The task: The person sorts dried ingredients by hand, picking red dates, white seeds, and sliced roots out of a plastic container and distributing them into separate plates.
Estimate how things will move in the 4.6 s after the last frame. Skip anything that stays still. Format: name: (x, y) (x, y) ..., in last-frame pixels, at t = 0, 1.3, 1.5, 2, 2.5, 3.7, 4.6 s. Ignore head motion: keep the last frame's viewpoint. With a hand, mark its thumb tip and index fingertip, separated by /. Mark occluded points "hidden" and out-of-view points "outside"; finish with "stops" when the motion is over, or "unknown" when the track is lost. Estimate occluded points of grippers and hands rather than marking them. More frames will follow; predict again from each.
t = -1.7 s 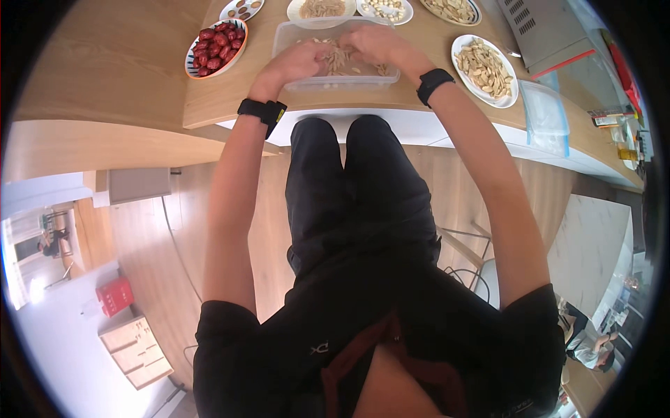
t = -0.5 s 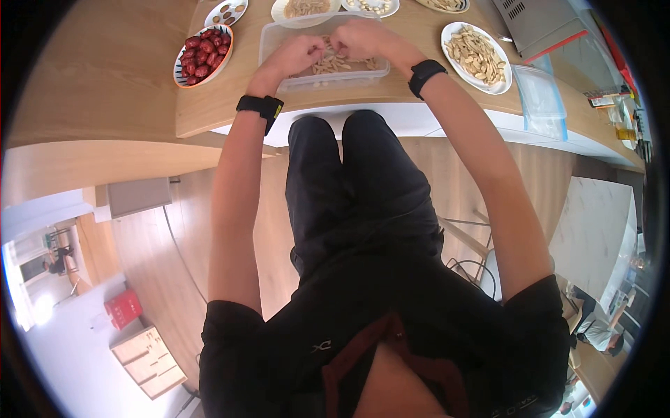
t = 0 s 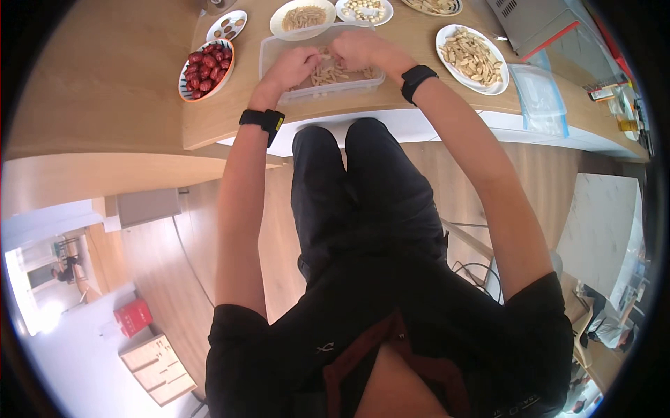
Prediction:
pinch of dried root pieces: hidden (325, 50) (314, 22) hidden hidden hidden hidden
pinch of dried root pieces: hidden hidden hidden hidden (310, 66) (298, 19) hidden
pinch of dried root pieces: hidden hidden hidden hidden hidden (320, 53) (305, 10)
left hand: (319, 58)/(316, 61) (311, 75)/(317, 61) (307, 72)/(317, 60) (304, 72)/(315, 64) (305, 70)/(309, 67) (297, 25)/(299, 20) (291, 64)/(298, 58)
right hand: (346, 62)/(343, 59) (336, 53)/(331, 46) (316, 26)/(312, 24) (333, 22)/(327, 17) (327, 31)/(325, 28) (340, 56)/(336, 53) (314, 37)/(307, 29)

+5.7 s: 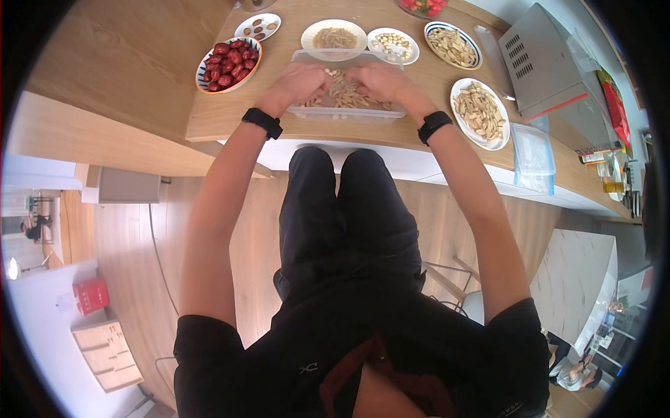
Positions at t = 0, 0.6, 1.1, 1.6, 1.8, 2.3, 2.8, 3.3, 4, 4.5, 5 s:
pinch of dried root pieces: hidden hidden hidden hidden (334, 79) (325, 20) hidden hidden hidden hidden hidden
pinch of dried root pieces: hidden hidden hidden hidden (350, 78) (359, 20) hidden hidden hidden hidden hidden
left hand: (319, 93)/(322, 86) (316, 88)/(318, 86) (318, 93)/(324, 87) (322, 87)/(322, 83) (324, 84)/(327, 81) (327, 21)/(326, 15) (302, 95)/(303, 94) (307, 107)/(307, 109) (325, 98)/(330, 87) (324, 89)/(324, 87) (327, 88)/(326, 87)
right hand: (361, 90)/(352, 80) (361, 88)/(359, 85) (359, 83)/(358, 79) (355, 82)/(357, 78) (355, 79)/(356, 75) (357, 17)/(359, 16) (380, 105)/(377, 98) (382, 115)/(372, 120) (370, 78)/(356, 65) (371, 87)/(362, 79) (370, 88)/(366, 87)

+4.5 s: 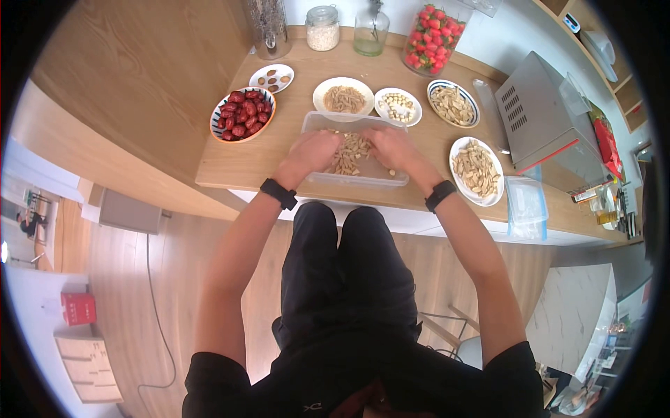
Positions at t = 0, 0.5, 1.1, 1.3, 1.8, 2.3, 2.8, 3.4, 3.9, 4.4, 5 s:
pinch of dried root pieces: hidden hidden hidden hidden (365, 144) (353, 93) hidden hidden hidden hidden hidden
left hand: (333, 150)/(333, 147) (336, 149)/(335, 148) (335, 147)/(336, 147) (333, 149)/(336, 146) (338, 149)/(335, 148) (335, 151)/(332, 152) (335, 149)/(336, 150) (335, 152)/(339, 150) (340, 151)/(337, 152) (341, 148)/(339, 142) (342, 133)/(345, 132)
right hand: (376, 150)/(368, 141) (375, 151)/(371, 150) (370, 145)/(367, 143) (371, 154)/(372, 152) (369, 145)/(368, 143) (354, 93)/(352, 89) (356, 151)/(349, 145) (354, 147)/(352, 144) (374, 135)/(371, 134) (360, 90)/(355, 94) (371, 123)/(364, 117)

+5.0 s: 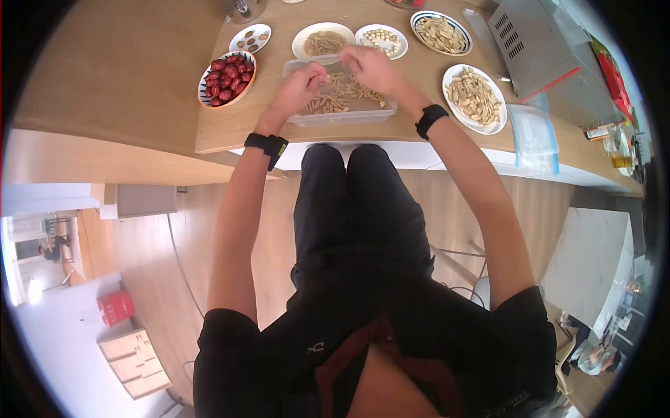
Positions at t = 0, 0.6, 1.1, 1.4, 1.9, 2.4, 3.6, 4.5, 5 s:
pale dried root piece: (326, 79) (322, 80) (317, 64) (310, 29) hidden hidden hidden hidden hidden
pinch of white seeds: hidden hidden hidden hidden hidden hidden (330, 80) (377, 25) (388, 28)
left hand: (322, 75)/(325, 74) (320, 77)/(321, 78) (312, 62)/(315, 64) (306, 23)/(307, 25) (313, 90)/(319, 83) (309, 89)/(323, 80) (314, 87)/(319, 78) (322, 94)/(314, 92) (321, 91)/(316, 92)
right hand: (349, 60)/(341, 56) (354, 69)/(340, 62) (358, 82)/(344, 80) (354, 83)/(343, 82) (353, 83)/(343, 82) (349, 83)/(338, 80) (338, 85)/(332, 79) (376, 27)/(376, 20) (385, 31)/(383, 24)

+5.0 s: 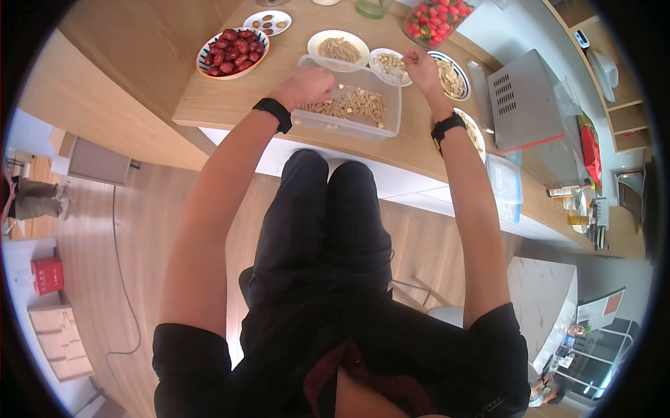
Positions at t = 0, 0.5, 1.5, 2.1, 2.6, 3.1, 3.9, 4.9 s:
pinch of white seeds: hidden hidden (356, 76) (403, 61) hidden hidden hidden hidden
pinch of white seeds: hidden hidden hidden hidden hidden (349, 113) (403, 66) hidden
right hand: (403, 59)/(402, 52) (358, 99)/(344, 86) (359, 81)/(357, 77) (401, 63)/(405, 55) (356, 112)/(351, 108) (353, 117)/(358, 113) (401, 61)/(403, 60) (350, 117)/(342, 101)

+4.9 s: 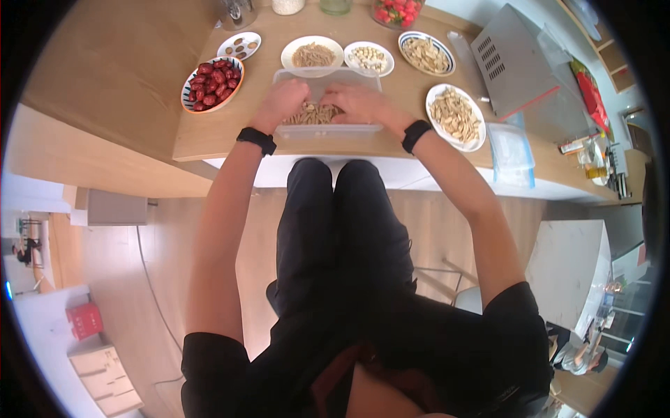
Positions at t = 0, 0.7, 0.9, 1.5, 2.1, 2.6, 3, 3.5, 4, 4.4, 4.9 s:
handful of white seeds: hidden (309, 89) (311, 87) (358, 45) (362, 53) hidden hidden hidden hidden hidden hidden
left hand: (299, 105)/(303, 99) (307, 91)/(315, 87) (310, 91)/(317, 86) (349, 45)/(356, 44) (356, 56)/(362, 54) (301, 82)/(310, 79) (335, 142)/(342, 138) (251, 113)/(269, 108) (170, 54)/(205, 46) (130, 64)/(175, 54) (294, 95)/(302, 90)
right hand: (335, 120)/(324, 106) (337, 106)/(336, 103) (338, 111)/(337, 104) (340, 114)/(334, 104) (338, 115)/(334, 103) (339, 111)/(335, 104) (339, 114)/(335, 105) (338, 114)/(334, 104) (339, 115)/(333, 103) (336, 113)/(330, 102) (323, 130)/(318, 129)

